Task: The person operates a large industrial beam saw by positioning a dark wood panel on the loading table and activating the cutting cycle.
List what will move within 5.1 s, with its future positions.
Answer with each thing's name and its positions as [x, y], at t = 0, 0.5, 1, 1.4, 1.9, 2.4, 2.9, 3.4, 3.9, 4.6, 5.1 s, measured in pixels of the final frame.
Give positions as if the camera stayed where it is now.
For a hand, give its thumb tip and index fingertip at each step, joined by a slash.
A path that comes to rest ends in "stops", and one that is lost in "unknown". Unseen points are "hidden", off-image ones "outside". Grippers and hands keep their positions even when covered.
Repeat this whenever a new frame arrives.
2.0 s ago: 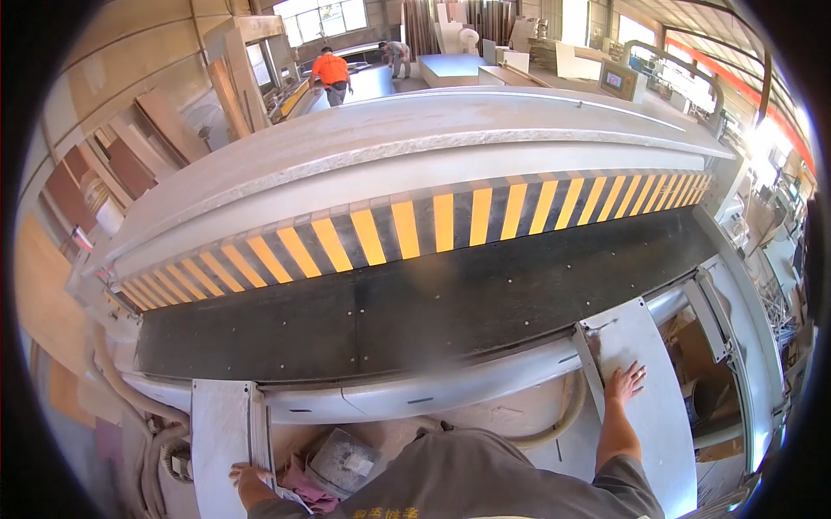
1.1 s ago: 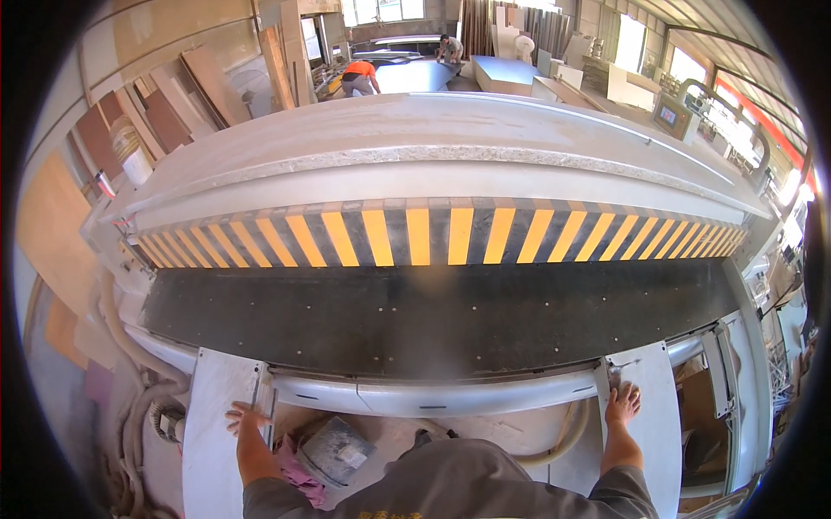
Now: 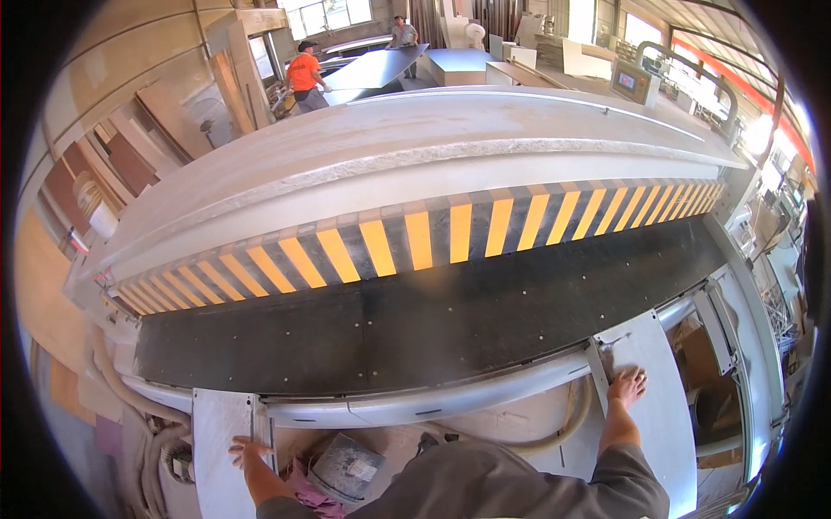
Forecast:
left hand: [275, 450]/[237, 439] [274, 454]/[232, 435] [275, 453]/[232, 435] [272, 449]/[235, 435] [291, 415]/[255, 399] [304, 397]/[272, 381] [316, 387]/[286, 372] [320, 385]/[292, 371] [331, 436]/[311, 417] [380, 500]/[365, 485] [411, 499]/[400, 495]

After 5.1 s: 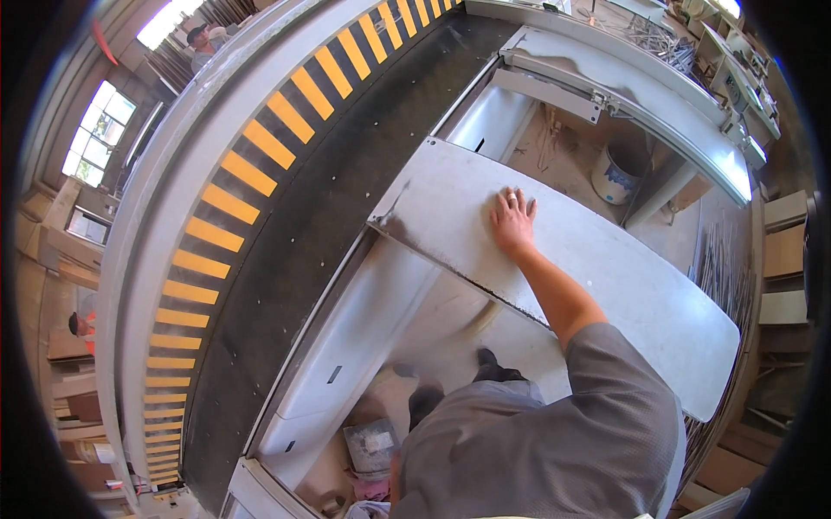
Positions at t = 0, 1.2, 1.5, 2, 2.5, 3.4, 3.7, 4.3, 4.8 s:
left hand: [403, 444]/[399, 446] [396, 423]/[394, 423] [397, 424]/[395, 424] [398, 429]/[396, 430] [407, 439]/[404, 436] [411, 432]/[411, 432] stops

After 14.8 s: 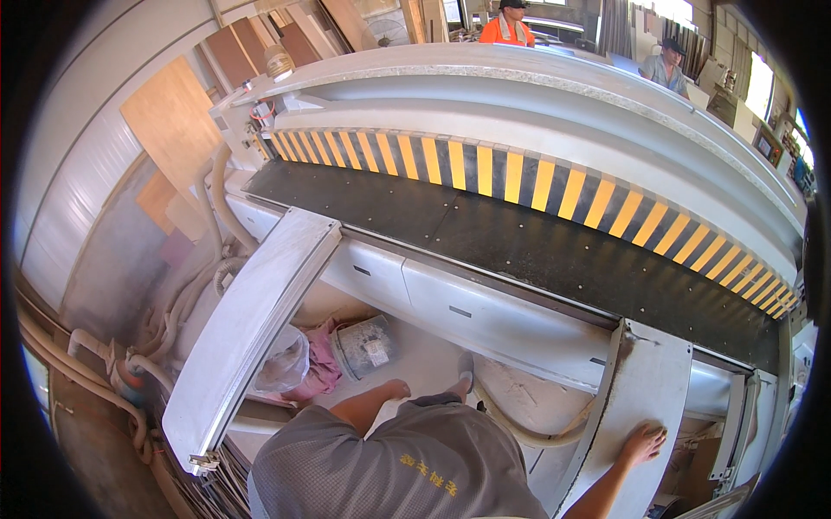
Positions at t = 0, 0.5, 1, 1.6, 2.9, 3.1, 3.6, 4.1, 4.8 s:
dark wood panel with gold TRX print: hidden hidden hidden [557, 229] [633, 347] [640, 356] [610, 340] [593, 414] [575, 467]
left hand: [412, 398]/[411, 395] [408, 405]/[406, 404] [431, 352]/[435, 342] [523, 264]/[529, 239] [347, 290]/[353, 277] [376, 351]/[378, 336] [369, 369]/[370, 354] [333, 428]/[332, 412] [306, 449]/[306, 436]

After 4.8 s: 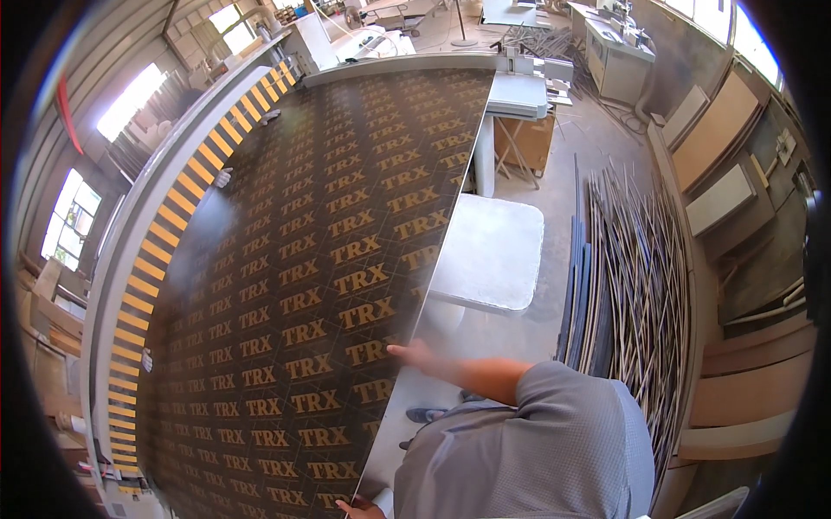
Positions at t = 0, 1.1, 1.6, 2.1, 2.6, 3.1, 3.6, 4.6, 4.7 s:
dark wood panel with gold TRX print: [309, 257] [315, 284] [301, 284] [294, 291] stops
left hand: [353, 493]/[343, 493] [353, 506]/[356, 500] [323, 485]/[327, 481] [313, 462]/[299, 460] [314, 464]/[301, 462] [314, 465]/[302, 463] [314, 465]/[302, 463] [317, 470]/[303, 466] [318, 473]/[304, 468]
right hand: [389, 348]/[394, 350] [412, 349]/[415, 355] [426, 346]/[423, 355] [425, 356]/[428, 358] [425, 351]/[421, 354] stops

